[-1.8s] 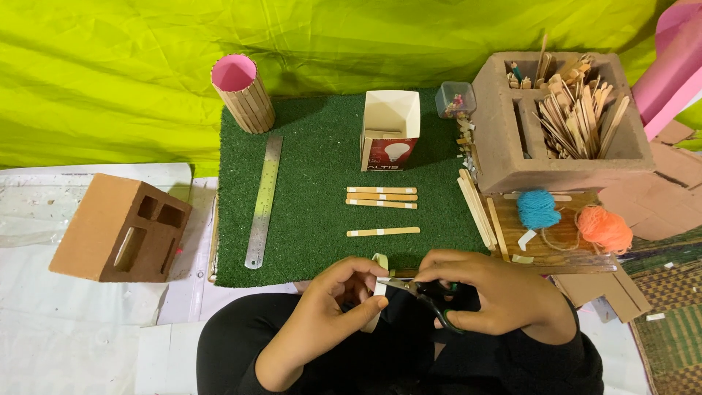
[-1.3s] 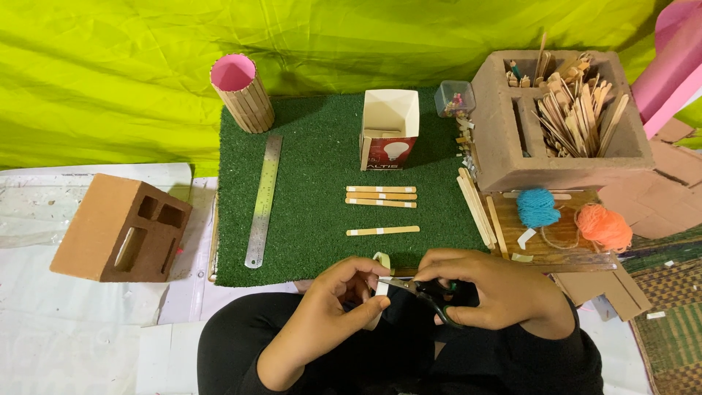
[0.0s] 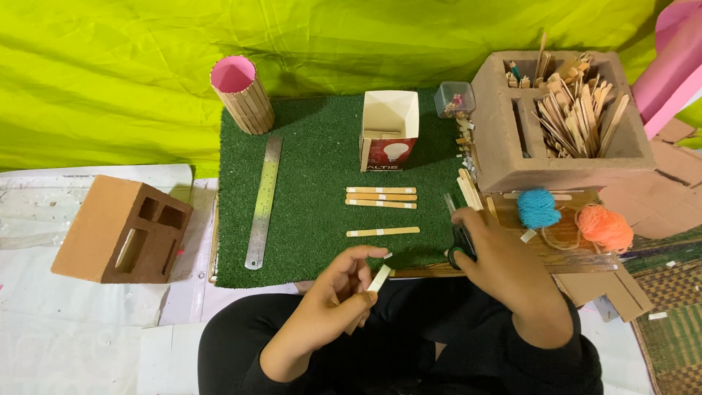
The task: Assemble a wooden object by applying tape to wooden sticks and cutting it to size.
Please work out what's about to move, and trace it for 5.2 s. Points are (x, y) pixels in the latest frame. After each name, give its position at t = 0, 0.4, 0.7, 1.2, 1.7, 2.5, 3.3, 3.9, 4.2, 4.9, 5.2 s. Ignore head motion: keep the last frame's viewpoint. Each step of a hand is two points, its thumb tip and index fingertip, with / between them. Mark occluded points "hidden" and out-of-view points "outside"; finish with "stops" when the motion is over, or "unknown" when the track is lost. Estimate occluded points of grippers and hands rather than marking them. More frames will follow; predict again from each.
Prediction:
green-handled scissors: (457, 230) (465, 226) (463, 212) stops
roll of white tape: (375, 286) (377, 293) (377, 293) (381, 292) (378, 285) (378, 289) (377, 288) (378, 288) (378, 288) (378, 288) (380, 300)
small piece of white tape: (388, 256) (394, 255) (396, 256) (401, 256) (420, 234) (410, 231) (408, 231) (408, 230) (406, 231) hidden hidden
left hand: (372, 292)/(386, 256) (369, 296)/(393, 254) (368, 297)/(395, 256) (374, 298)/(398, 254) (372, 288)/(380, 227) (373, 290)/(375, 234) (372, 288)/(373, 230) (373, 288)/(373, 230) (372, 288)/(373, 229) (372, 287)/(377, 232) (369, 300)/(391, 251)
right hand: (456, 254)/(457, 225) (470, 248)/(456, 241) (451, 233)/(452, 225) (410, 260)/(401, 254) (424, 241)/(422, 248) (414, 230)/(410, 236) (413, 232)/(410, 239) (410, 234)/(412, 239) (405, 233)/(413, 240) (405, 235)/(399, 220) (401, 237)/(400, 235)

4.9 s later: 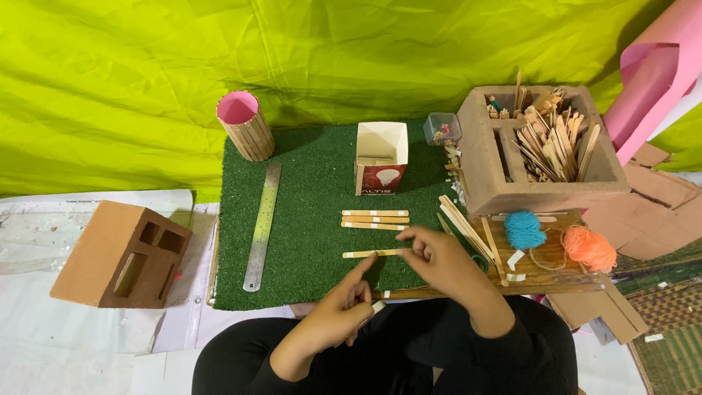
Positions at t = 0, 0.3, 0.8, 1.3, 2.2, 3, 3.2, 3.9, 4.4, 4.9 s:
roll of white tape: (376, 307) (378, 319) (382, 319) (389, 296) (319, 260) (337, 270) (337, 271) (293, 259) (300, 262) (329, 268)
wooden craft stick: (376, 252) (376, 253) (373, 231) stops
bunch of wooden craft sticks: (467, 228) (467, 228) (467, 228) (467, 228) (458, 213) (369, 286) (365, 280) (316, 273) (324, 279) (356, 285)
wooden craft stick: hidden hidden hidden hidden hidden hidden hidden (445, 240) (380, 257) (381, 255)
left hand: (371, 306)/(375, 253) (368, 319)/(388, 271) (375, 319)/(395, 277) (383, 309)/(393, 282) (323, 265)/(323, 253) (365, 290)/(363, 279) (367, 290)/(363, 279) (298, 266)/(301, 257) (308, 270)/(310, 259) (359, 287)/(359, 274)
right hand: (402, 256)/(395, 242) (398, 258)/(397, 257) (394, 236)/(392, 236) (402, 238)/(404, 229) (461, 233)/(466, 228) (376, 293)/(376, 283) (378, 291)/(377, 280) (427, 251)/(430, 249) (394, 266)/(386, 258) (381, 301)/(382, 286)

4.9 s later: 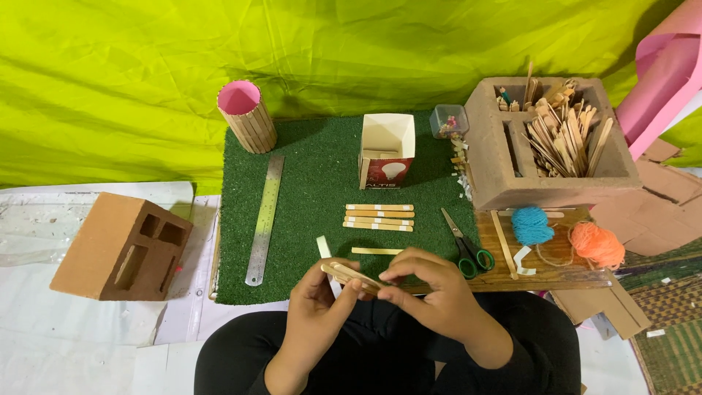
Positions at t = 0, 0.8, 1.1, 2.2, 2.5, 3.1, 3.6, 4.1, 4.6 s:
roll of white tape: (328, 261) (330, 262) (329, 262) (328, 258) (317, 254) (292, 253) (305, 272) (316, 272) (356, 290)
bunch of wooden craft sticks: (355, 279) (352, 288) (351, 288) (354, 296) (339, 291) (321, 277) (423, 244) (483, 216) (483, 221)
wooden craft stick: hidden (366, 280) (365, 280) (405, 248) (389, 254) (370, 265) (384, 267) stops
left hand: (358, 281)/(358, 268) (362, 288)/(363, 277) (364, 287)/(361, 278) (352, 281)/(352, 281) (331, 284)/(332, 275) (305, 284)/(307, 263) (324, 296)/(312, 241) (314, 274)/(314, 261) (365, 317)/(363, 270)
right hand: (380, 295)/(381, 280) (377, 295)/(373, 281) (376, 295)/(374, 283) (419, 259)/(413, 268) (409, 263)/(400, 253) (387, 269)/(383, 261) (442, 264)/(444, 253) (483, 229)/(492, 229) (433, 269)/(427, 262)

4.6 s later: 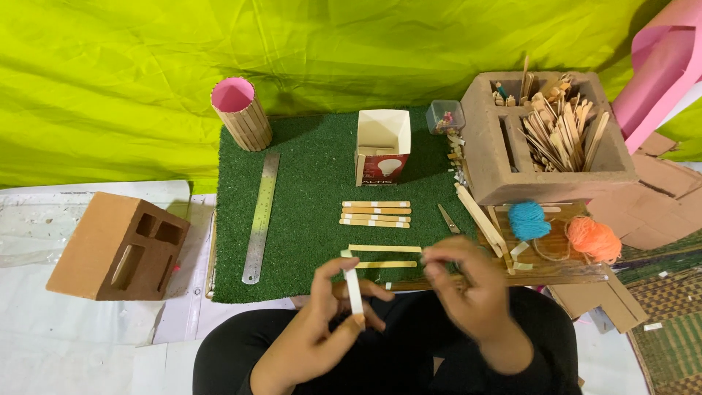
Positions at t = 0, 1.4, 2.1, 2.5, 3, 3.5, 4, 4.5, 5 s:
green-handled scissors: (451, 224) (451, 224) (451, 224) (451, 224) (460, 237) (462, 241) (424, 283) (399, 302) (401, 303)
roll of white tape: (353, 287) (349, 276) (345, 280) (355, 281) (338, 300) (350, 293) (354, 308) stops
left hand: (363, 314)/(360, 267) (376, 325)/(382, 281) (380, 325)/(378, 296) (357, 295)/(366, 291) (345, 284)/(351, 278) (347, 288)/(349, 268) (359, 298)/(361, 278) (357, 304)/(363, 287) (362, 306)/(367, 286)
right hand: (430, 265)/(424, 258) (380, 309)/(383, 305) (382, 307)/(381, 301) (385, 304)/(369, 286) (462, 259)/(459, 242) (465, 266)/(471, 247) (439, 300)/(422, 275) (427, 319)/(406, 295) (430, 322)/(407, 297)

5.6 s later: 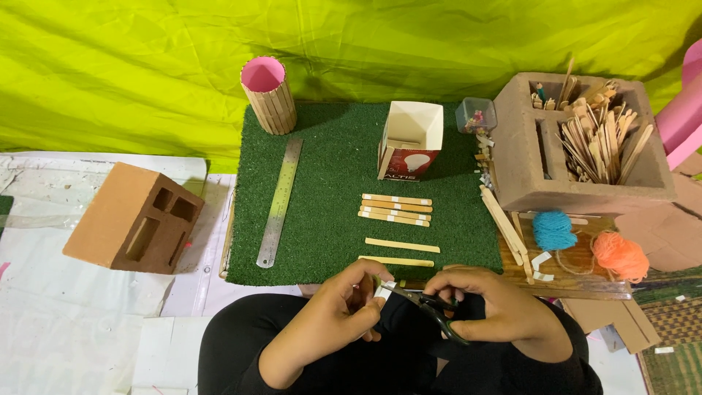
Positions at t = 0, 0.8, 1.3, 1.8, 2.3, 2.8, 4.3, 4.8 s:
green-handled scissors: (428, 303) (429, 303) (422, 305) (443, 289) (474, 234) (469, 232) stops
small piece of white tape: hidden hidden hidden (384, 270) (382, 260) (388, 260) (369, 239) (370, 238)
left hand: (383, 304)/(391, 283) (386, 307)/(393, 289) (383, 312)/(394, 291) (367, 304)/(387, 273) (376, 289)/(381, 265) (382, 295)/(388, 266) (364, 294)/(364, 241) (365, 292)/(366, 238)
right hand: (444, 325)/(425, 298) (445, 320)/(426, 300) (436, 319)/(423, 299) (456, 312)/(438, 273) (477, 254)/(482, 245) (413, 267)/(407, 250) (377, 242)/(372, 245) (375, 244)/(369, 248)

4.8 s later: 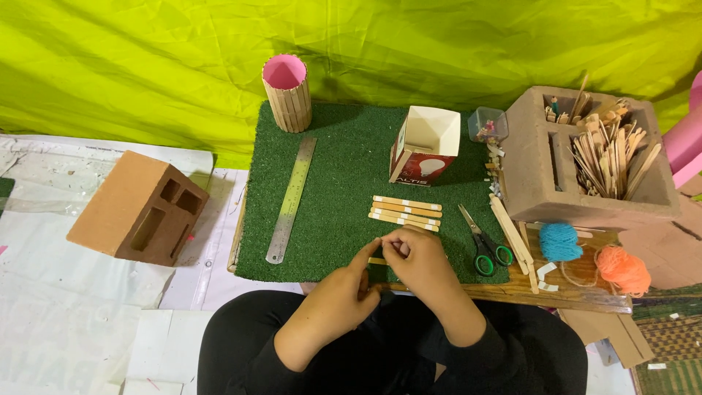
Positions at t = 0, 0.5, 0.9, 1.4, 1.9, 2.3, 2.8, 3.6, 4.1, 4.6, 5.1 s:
green-handled scissors: (480, 240) (480, 240) (480, 240) (480, 240) (480, 240) (480, 240) (480, 240) (478, 240) (484, 239) (440, 306) (434, 310)
roll of white tape: hidden hidden hidden (368, 293) (347, 251) (367, 251) (368, 259) (379, 305) (383, 303) (386, 304) (390, 309)
left hand: (376, 293)/(378, 240) (367, 289)/(374, 242) (368, 290)/(376, 241) (381, 279)/(394, 270) (351, 252)/(348, 235) (391, 291)/(387, 251) (393, 302)/(395, 269) (385, 289)/(383, 279) (386, 292)/(386, 274) (390, 302)/(392, 282) (399, 313)/(400, 292)
right hand: (386, 247)/(379, 250) (390, 243)/(380, 245) (385, 242)/(390, 246) (411, 246)/(407, 240) (478, 252)/(473, 234) (398, 278)/(389, 266) (401, 285)/(396, 282) (482, 265)/(483, 249) (487, 261)/(491, 239) (447, 345)/(431, 298) (441, 345)/(431, 310)

